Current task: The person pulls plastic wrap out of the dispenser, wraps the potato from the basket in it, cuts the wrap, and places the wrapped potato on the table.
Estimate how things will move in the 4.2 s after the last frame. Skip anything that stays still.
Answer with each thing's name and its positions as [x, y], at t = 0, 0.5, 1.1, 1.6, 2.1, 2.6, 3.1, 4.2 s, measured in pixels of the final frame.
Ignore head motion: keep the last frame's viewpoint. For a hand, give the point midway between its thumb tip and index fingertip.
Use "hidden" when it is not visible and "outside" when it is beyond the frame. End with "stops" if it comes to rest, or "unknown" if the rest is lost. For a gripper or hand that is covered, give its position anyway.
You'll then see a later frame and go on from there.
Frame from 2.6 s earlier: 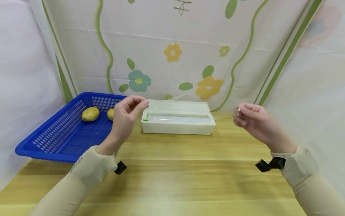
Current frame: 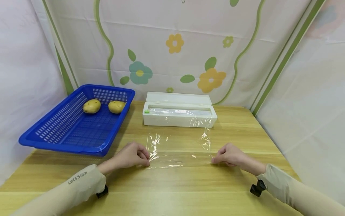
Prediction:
left hand: [148, 164] [148, 164] [148, 165] [148, 165] [147, 168] [145, 171] [152, 148] [102, 81]

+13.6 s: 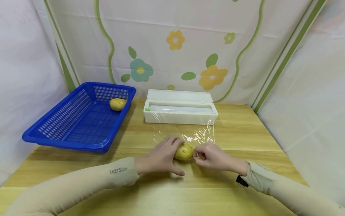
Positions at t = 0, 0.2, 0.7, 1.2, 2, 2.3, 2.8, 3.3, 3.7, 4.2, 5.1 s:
clear plastic wrap sheet: [184, 136] [184, 135] [183, 133] [183, 132] [183, 130] [183, 129] [183, 127] [183, 126] [183, 123] stops
yellow potato: [183, 151] [183, 151] [184, 149] [183, 145] [184, 143] [183, 141] [183, 139] [183, 138] [183, 134] [182, 133] [180, 132]
left hand: [185, 159] [185, 158] [185, 150] [183, 142] [182, 140] [180, 133] [180, 142] [181, 140] [180, 137] [180, 135] [178, 132]
right hand: [196, 161] [196, 159] [198, 155] [191, 156] [190, 147] [188, 145] [188, 141] [188, 139] [191, 136] [188, 136] [187, 135]

